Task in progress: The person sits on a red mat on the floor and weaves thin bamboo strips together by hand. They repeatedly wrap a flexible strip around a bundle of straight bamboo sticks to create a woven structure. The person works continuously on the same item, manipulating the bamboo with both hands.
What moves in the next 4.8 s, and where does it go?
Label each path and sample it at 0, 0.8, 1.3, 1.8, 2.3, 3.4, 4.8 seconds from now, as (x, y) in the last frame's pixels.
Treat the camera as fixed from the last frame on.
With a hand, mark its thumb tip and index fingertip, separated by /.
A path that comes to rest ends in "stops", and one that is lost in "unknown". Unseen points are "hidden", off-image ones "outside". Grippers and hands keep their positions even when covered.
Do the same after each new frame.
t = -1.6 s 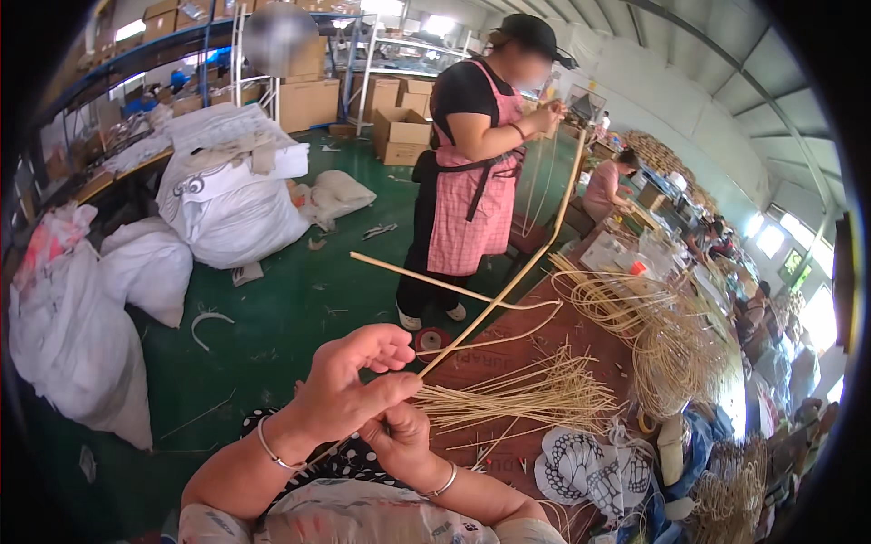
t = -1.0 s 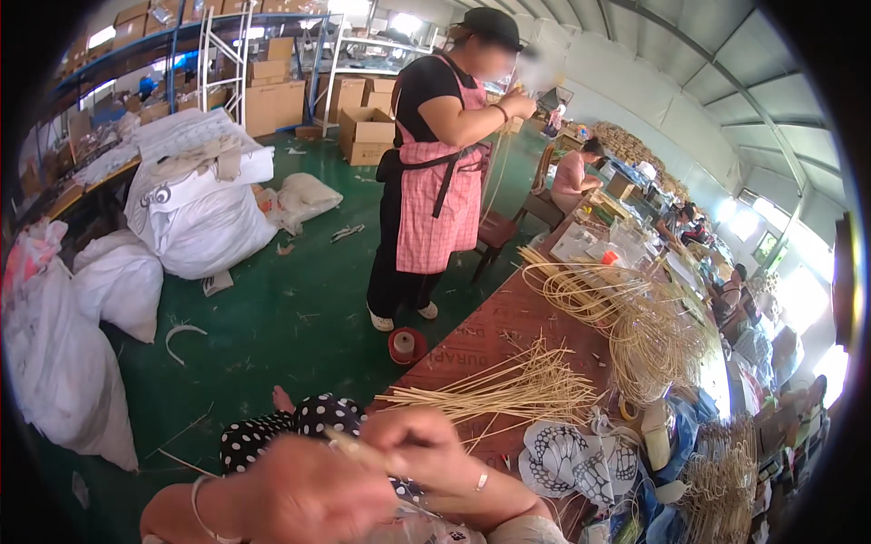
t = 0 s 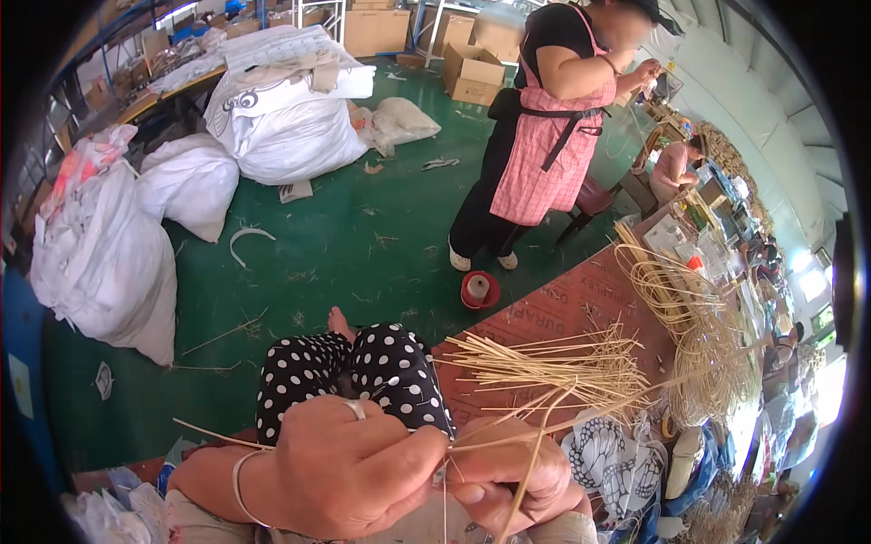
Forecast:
bent bamboo strip frame: (470, 443) (461, 447) (452, 430) (448, 365) (440, 491) (434, 448) (422, 358)
small black thread snips: hidden (462, 424) (454, 416) (470, 453) hidden (462, 495) (429, 388)
thin white thread: (445, 503) (431, 508) (425, 504) (469, 533) (428, 508) (424, 506) (426, 478)
left hand: (429, 457)/(440, 445) (416, 465)/(422, 455) (417, 448)/(428, 438) (404, 405)/(410, 398) (402, 462)/(411, 446) (400, 459)/(405, 446) (413, 416)/(404, 376)
right hand: (447, 498)/(454, 473) (416, 440)/(422, 444) (422, 446)/(413, 441) (504, 429)/(452, 477) (411, 455)/(408, 450) (412, 457)/(408, 454) (401, 401)/(432, 363)

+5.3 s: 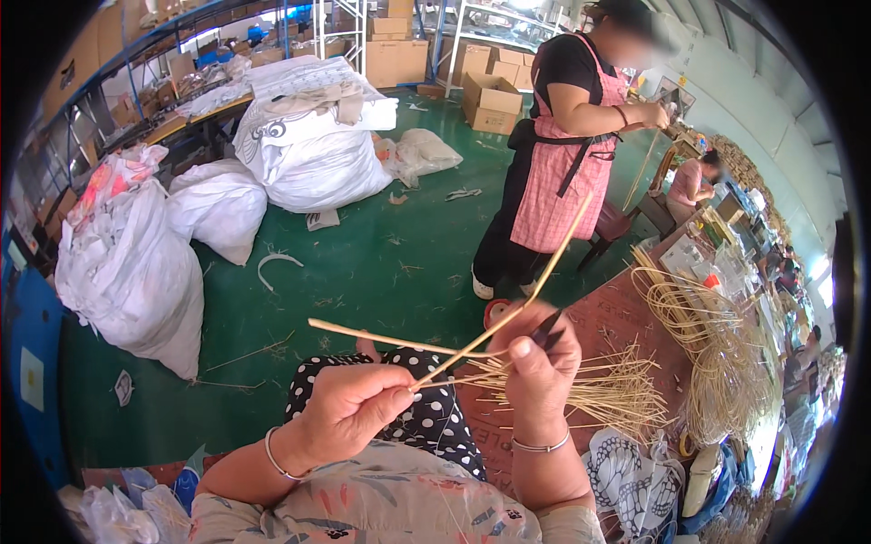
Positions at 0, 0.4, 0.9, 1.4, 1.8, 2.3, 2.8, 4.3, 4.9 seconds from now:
bent bamboo strip frame: (449, 360) (449, 376) (449, 512) (428, 410) (434, 409) (437, 441) (445, 439) (447, 413) (417, 401)
small black thread snips: (546, 333) (523, 368) (507, 373) (492, 377) (497, 389) (505, 407) hidden hidden (439, 437)
thin white thread: hidden hidden hidden (424, 482) (430, 480) (421, 494) (440, 497) hidden (414, 466)
left hand: (410, 399)/(407, 388) (433, 398)/(434, 384) (433, 514)/(436, 506) (410, 422)/(414, 414) (414, 420)/(413, 409) (422, 454)/(425, 449) (425, 447)/(428, 447) (423, 422)/(424, 402) (396, 414)/(400, 400)
right hand: (511, 337)/(519, 324) (487, 371)/(486, 370) (495, 514)/(472, 502) (474, 374)/(480, 369) (424, 439)/(422, 417) (497, 432)/(483, 390) (435, 435)/(436, 427) (506, 469)/(466, 477) (408, 416)/(408, 403)

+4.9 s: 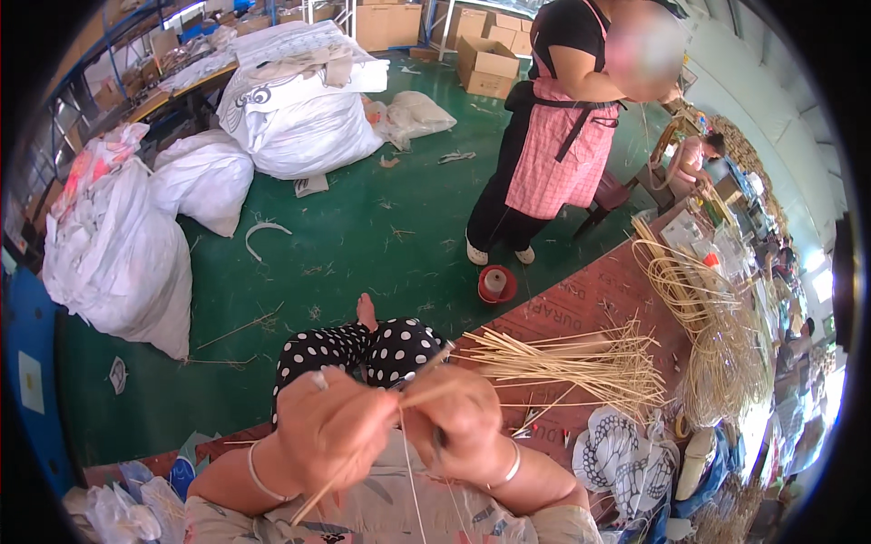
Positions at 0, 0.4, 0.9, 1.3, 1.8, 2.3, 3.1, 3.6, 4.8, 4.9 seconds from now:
bent bamboo strip frame: (412, 398) (411, 382) (436, 500) (438, 469) (435, 462) (432, 416) (400, 387) (412, 389) hidden hidden
small black thread snips: (438, 439) (469, 488) (468, 501) (467, 512) (459, 505) (458, 472) (452, 408) (424, 398) hidden hidden
thin white thread: (411, 473) (416, 445) (452, 521) (443, 495) (428, 495) (428, 484) (399, 477) (412, 481) hidden hidden
left hand: (389, 413)/(392, 401) (385, 394)/(387, 389) (421, 498)/(408, 485) (411, 464)/(413, 455) (423, 457)/(409, 444) (402, 427)/(403, 412) (394, 412)/(389, 387) (417, 431)/(402, 394) (196, 521)/(197, 524) (209, 525)/(200, 524)
right hand: (402, 413)/(402, 402) (415, 502)/(415, 488) (421, 500)/(431, 484) (420, 465)/(427, 453) (419, 458)/(427, 444) (420, 417)/(428, 403) (418, 431)/(457, 381) (414, 405)/(437, 381) (495, 320)/(493, 321) (521, 335)/(521, 338)

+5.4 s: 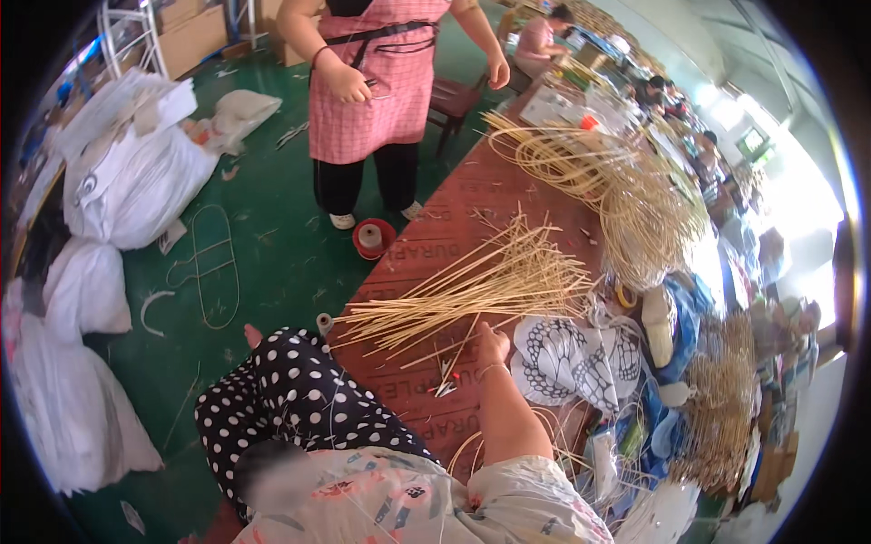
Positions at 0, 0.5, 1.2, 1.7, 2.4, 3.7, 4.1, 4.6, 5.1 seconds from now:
bent bamboo strip frame: hidden hidden (431, 296) (134, 291) (219, 415) hidden (242, 517) (231, 522) (257, 523)
small black thread snips: hidden hidden hidden hidden hidden hidden hidden outside (257, 487)
thin white thread: hidden hidden hidden hidden (266, 506) hidden outside outside outside
left hand: (190, 540)/(182, 538) (182, 498)/(175, 495) (188, 452)/(169, 433) (154, 388)/(151, 347) (195, 461)/(212, 460) outside outside/(218, 540) (227, 535)/(213, 530) (228, 543)/(227, 536)
right hand: (485, 326)/(484, 335) (505, 309)/(506, 314) (395, 319)/(402, 322) (221, 457)/(220, 455) (235, 428)/(215, 398) outside (238, 522)/(231, 515) outside/(254, 541) (240, 514)/(242, 511)

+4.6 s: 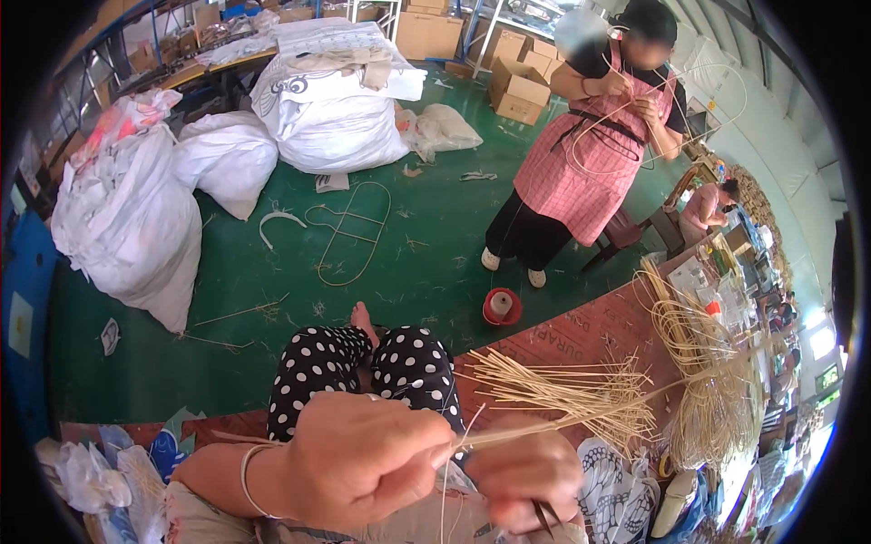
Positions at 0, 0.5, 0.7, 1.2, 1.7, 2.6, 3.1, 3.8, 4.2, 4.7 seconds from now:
bent bamboo strip frame: (476, 438) (476, 451) (474, 448) (476, 454) (452, 345) (442, 375) (452, 507) (433, 348) (451, 362) (448, 354)
small black thread snips: (544, 514) (490, 423) (483, 430) (466, 449) (448, 467) hidden hidden hidden (447, 394) (554, 362)
thin white thread: (444, 496) (442, 506) (437, 503) (450, 509) (425, 463) (430, 471) (449, 523) (411, 468) (425, 472) hidden
left hand: (437, 452)/(445, 441) (432, 459)/(440, 452) (430, 462)/(435, 450) (432, 468)/(435, 461) (400, 375)/(408, 365) (402, 383)/(410, 376) (422, 493)/(430, 484) (397, 379)/(403, 371) (414, 399)/(427, 382) (389, 400)/(397, 390)
right hand: (475, 500)/(477, 462) (437, 441)/(439, 439) (436, 439)/(431, 432) (447, 452)/(447, 436) (413, 478)/(417, 465) (405, 402)/(413, 395) outside (416, 441)/(439, 393) (421, 405)/(454, 374) (523, 355)/(518, 344)

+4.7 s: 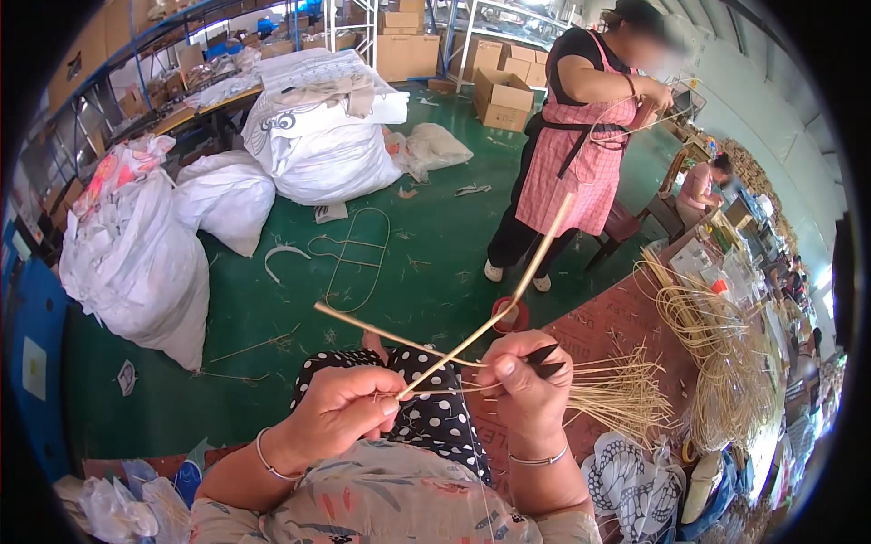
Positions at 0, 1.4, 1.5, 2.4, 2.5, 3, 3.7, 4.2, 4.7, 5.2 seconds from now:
bent bamboo strip frame: (442, 362) (430, 414) (438, 421) (441, 455) (440, 444) (403, 414) (419, 363) (426, 456) (398, 367) (414, 468)
small black thread snips: (542, 362) (529, 432) hidden hidden hidden hidden (433, 425) (459, 493) hidden hidden
thin white thread: hidden (423, 480) (432, 482) (443, 501) (441, 497) (396, 479) (460, 485) (423, 485) (398, 463) (425, 494)
left hand: (393, 408)/(400, 399) (410, 427)/(411, 410) (420, 429)/(419, 411) (426, 463)/(430, 457) (425, 454)/(430, 443) (363, 423)/(364, 412) (391, 382)/(401, 370) (393, 454)/(400, 435) (381, 379)/(382, 374) (383, 463)/(390, 452)
right hand: (510, 357)/(507, 348) (491, 411)/(486, 405) (436, 442)/(439, 431) (431, 448)/(435, 431) (424, 444)/(432, 434) outside (455, 414)/(412, 436) (400, 462)/(411, 441) (383, 403)/(393, 397) outside/(427, 532)

